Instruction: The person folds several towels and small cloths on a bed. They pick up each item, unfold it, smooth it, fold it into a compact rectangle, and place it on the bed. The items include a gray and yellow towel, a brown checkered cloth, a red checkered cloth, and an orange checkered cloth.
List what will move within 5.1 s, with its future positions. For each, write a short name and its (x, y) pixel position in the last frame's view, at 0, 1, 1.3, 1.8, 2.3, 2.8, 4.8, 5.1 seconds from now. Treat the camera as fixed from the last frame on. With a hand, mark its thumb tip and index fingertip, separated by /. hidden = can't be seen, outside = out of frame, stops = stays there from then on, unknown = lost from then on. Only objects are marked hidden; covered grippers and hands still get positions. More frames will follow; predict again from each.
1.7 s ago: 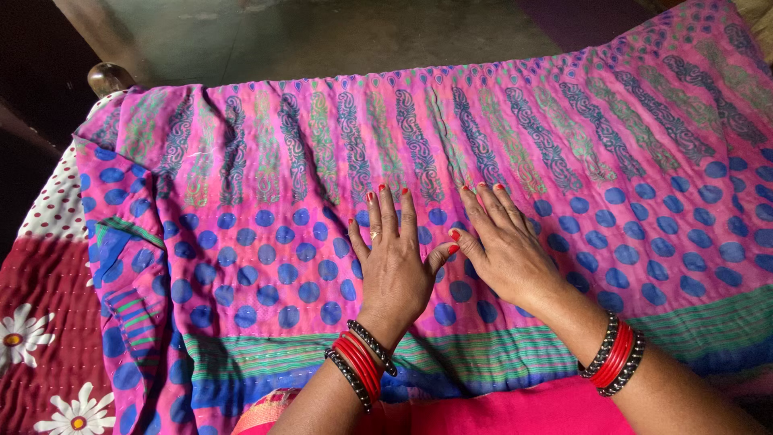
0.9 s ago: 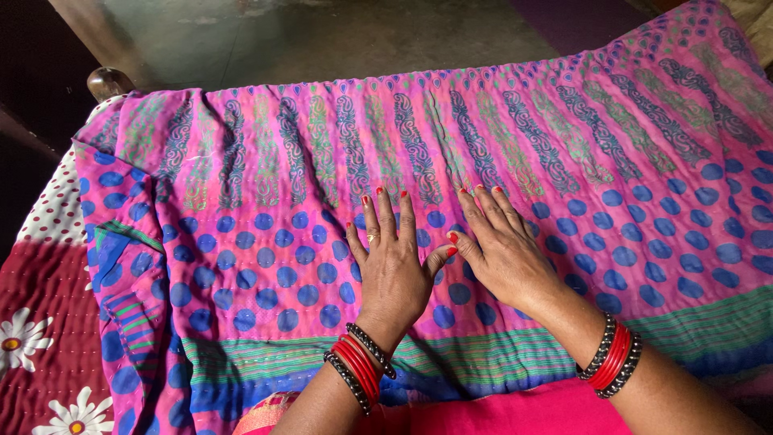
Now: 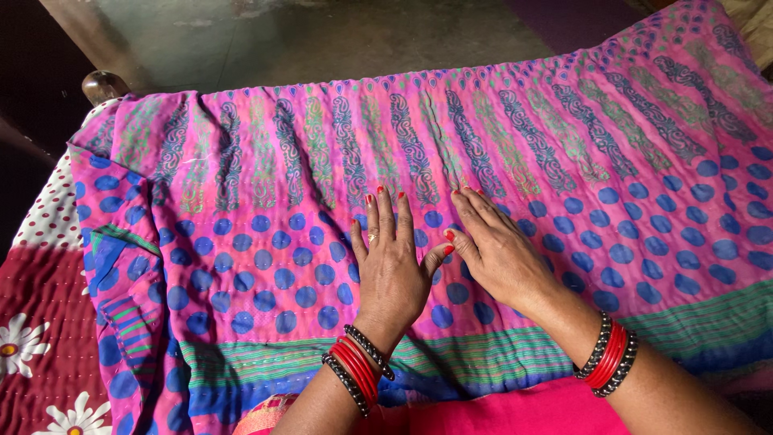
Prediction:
left hand: (451, 247)/(397, 194) (465, 236)/(424, 180) (618, 272)/(595, 192) outside outside outside outside outside
right hand: (454, 235)/(459, 192) (471, 222)/(477, 176) (625, 275)/(629, 200) outside unknown

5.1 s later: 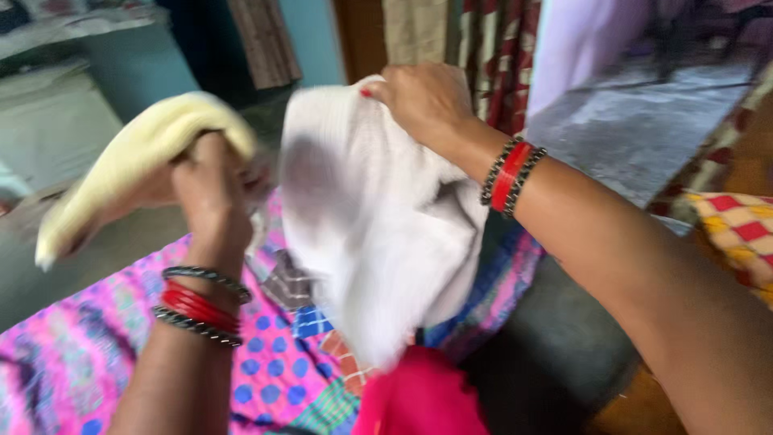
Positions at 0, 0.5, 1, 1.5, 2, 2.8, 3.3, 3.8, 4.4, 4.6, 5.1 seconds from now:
gray and yellow towel: (139, 157) hidden hidden hidden hidden hidden hidden hidden outside stops
white towel: (380, 217) (310, 294) (310, 294) (310, 294) (310, 294) (310, 294) (310, 294) (310, 294) (310, 294) (310, 294) (246, 368)
dark gray cloth: hidden hidden outside outside (676, 225) (251, 296) stops
pink striped cloth: hidden hidden outside outside (514, 13) (306, 236) stops
plain orange cloth: hidden hidden outside outside (575, 163) (227, 233) stops
gray-brown checkered cloth: hidden hidden outside outside outside (694, 125) outside outside (214, 198) (192, 218) (192, 218)
teal checkered cloth: hidden hidden hidden hidden outside outside outside outside (182, 285) (53, 331) (53, 331)
left hand: (221, 137)/(234, 148) (283, 223)/(281, 223) (646, 269)/(654, 239) (559, 268)/(567, 242) (451, 190)/(431, 175) (380, 253)/(383, 239) (447, 254)/(445, 243) (349, 243)/(353, 233) (87, 406)/(104, 385) outside/(106, 434) outside
right hand: (359, 90)/(393, 96) (363, 133)/(353, 127) outside outside (603, 40)/outside (691, 143)/(742, 97) outside outside (280, 169)/(287, 154) (217, 297)/(220, 275) (267, 293)/(255, 272)

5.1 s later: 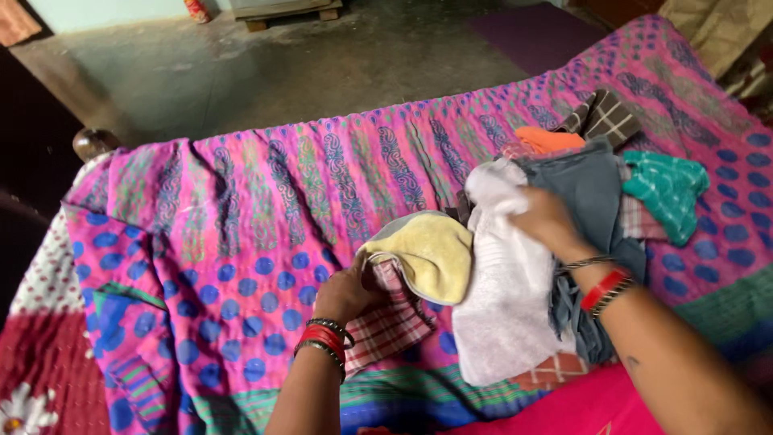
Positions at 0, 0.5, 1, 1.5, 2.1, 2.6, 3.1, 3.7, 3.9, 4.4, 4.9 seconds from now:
gray and yellow towel: (423, 254) (386, 203) (389, 225) (389, 225) (389, 225) (389, 225) (389, 225) (396, 222) (417, 232) (304, 269) (306, 275)
white towel: (505, 278) (596, 131) (562, 162) stops
orange checkered cloth: (556, 370) (556, 370) (556, 370) (556, 370) (556, 370) (556, 370) (556, 370) (556, 370) (556, 370) (556, 370) (555, 201)
blue checkered cloth: hidden (461, 293) (461, 293) (461, 293) (512, 229) (488, 274) (488, 274) (488, 274) (488, 274) (488, 274) (603, 140)
brown checkered cloth: hidden (459, 227) (459, 227) (459, 227) (523, 179) (454, 210) (454, 210) (454, 210) (454, 210) (454, 210) (494, 183)
red checkered cloth: (384, 320) (468, 222) (483, 267) (484, 282) (554, 221) (537, 230) (521, 220) (532, 229) stops
dark gray cloth: (586, 224) (677, 181) (651, 213) stops
left hand: (387, 294)/(364, 254) (421, 259)/(399, 211) (319, 288)/(302, 267) (173, 421)/(86, 426) outside (380, 281)/(371, 268) (372, 265)/(365, 255) (337, 284)/(321, 258) (382, 272)/(342, 226) (216, 251)/(214, 241) (223, 251)/(223, 244)
right hand: (508, 215)/(510, 190) (650, 119)/(673, 97) (471, 276)/(488, 215) (482, 274)/(491, 227) (546, 213)/(599, 167) (560, 198)/(566, 196) (458, 237)/(455, 229) (403, 182)/(406, 184) (364, 273)/(352, 265) (478, 334)/(452, 280) (594, 178)/(607, 162)

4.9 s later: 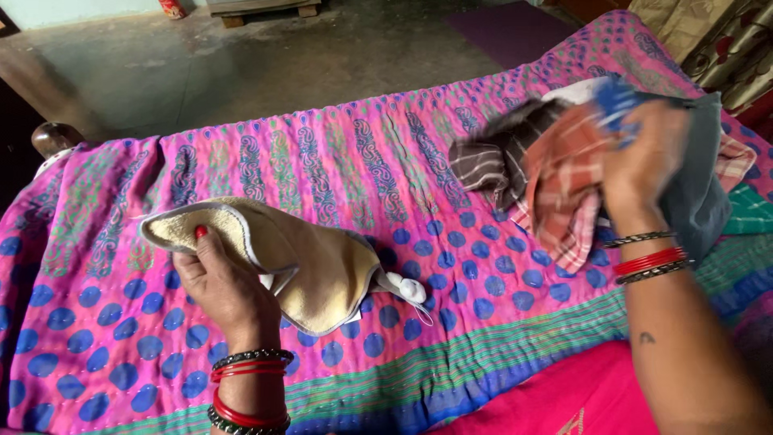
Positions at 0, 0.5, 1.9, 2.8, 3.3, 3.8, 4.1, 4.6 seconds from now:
gray and yellow towel: (296, 260) (295, 262) (342, 249) (313, 164) (325, 268) (309, 285) (314, 281) (307, 262)
orange checkered cloth: (565, 175) (511, 266) stops
blue checkered cloth: (618, 106) (633, 178) stops
brown checkered cloth: (498, 157) (472, 170) stops
left hand: (203, 236)/(202, 229) (204, 230)/(206, 219) (220, 228)/(220, 224) (126, 237)/(117, 232) (228, 292)/(223, 282) (372, 353)/(370, 338) (349, 349)/(355, 337) (212, 266)/(208, 249)
right hand: (601, 153)/(616, 135) (472, 290)/(453, 262) (381, 217)/(379, 204) (483, 110)/(485, 99) (423, 272)/(418, 262) (404, 256)/(392, 248) (414, 248)/(388, 216) (421, 190)/(420, 177)

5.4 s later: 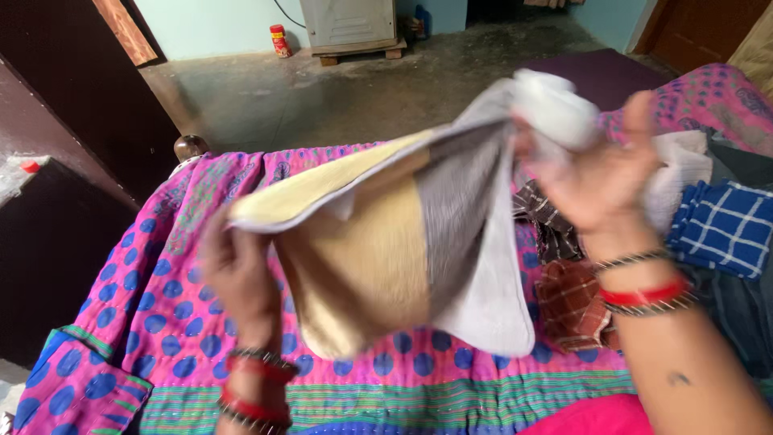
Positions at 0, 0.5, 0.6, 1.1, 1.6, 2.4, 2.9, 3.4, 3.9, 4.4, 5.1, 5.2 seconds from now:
gray and yellow towel: (399, 230) (359, 250) (359, 250) (366, 244) (423, 307) (422, 303) (456, 296) (443, 302) (442, 296) (444, 301) (435, 294) (438, 295)
left hand: (255, 219)/(244, 197) (316, 303)/(300, 284) (306, 309)/(284, 292) (304, 299)/(289, 282) (398, 362)/(410, 346) (355, 265)/(340, 256) (413, 292)/(416, 279) (422, 307)/(430, 304) (424, 316)/(426, 311) (390, 295)/(378, 274) (451, 401)/(454, 369) (460, 419)/(464, 390)
right hand: (644, 114)/(555, 105) (458, 262)/(455, 239) (441, 272)/(436, 254) (377, 280)/(366, 270) (487, 309)/(487, 305) (460, 268)/(459, 257) (518, 249)/(510, 243) (485, 306)/(462, 295) (483, 328)/(467, 324) (479, 288)/(475, 252) (504, 305)/(521, 298) (511, 307)/(519, 296)

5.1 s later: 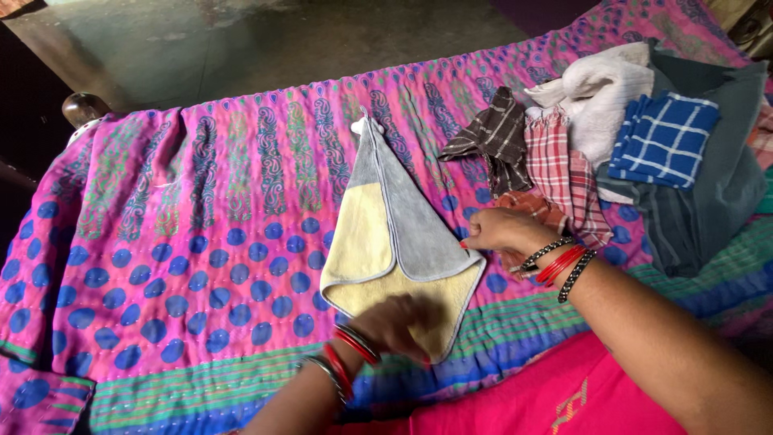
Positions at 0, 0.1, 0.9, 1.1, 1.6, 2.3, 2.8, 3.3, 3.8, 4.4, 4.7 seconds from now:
gray and yellow towel: (396, 248) (399, 248) (399, 255) (398, 261) (403, 257) (394, 239) (393, 235) (392, 234) (390, 225) (392, 212) (390, 211)
left hand: (418, 349)/(420, 318) (428, 364)/(431, 336) (396, 298)/(392, 297) (362, 294)/(374, 285) (369, 298)/(376, 295) (369, 291)/(358, 262) (350, 273)/(332, 259) (341, 271)/(320, 262) (374, 297)/(379, 275) (332, 236)/(335, 224) (377, 250)/(378, 232)
right hand: (465, 250)/(481, 241) (471, 252)/(478, 239) (475, 267)/(479, 262) (472, 276)/(467, 274) (446, 373)/(427, 359) (409, 244)/(409, 240) (413, 243)/(416, 231) (455, 259)/(468, 228) (456, 285)/(442, 269) (441, 212)/(439, 204) (442, 214)/(441, 209)

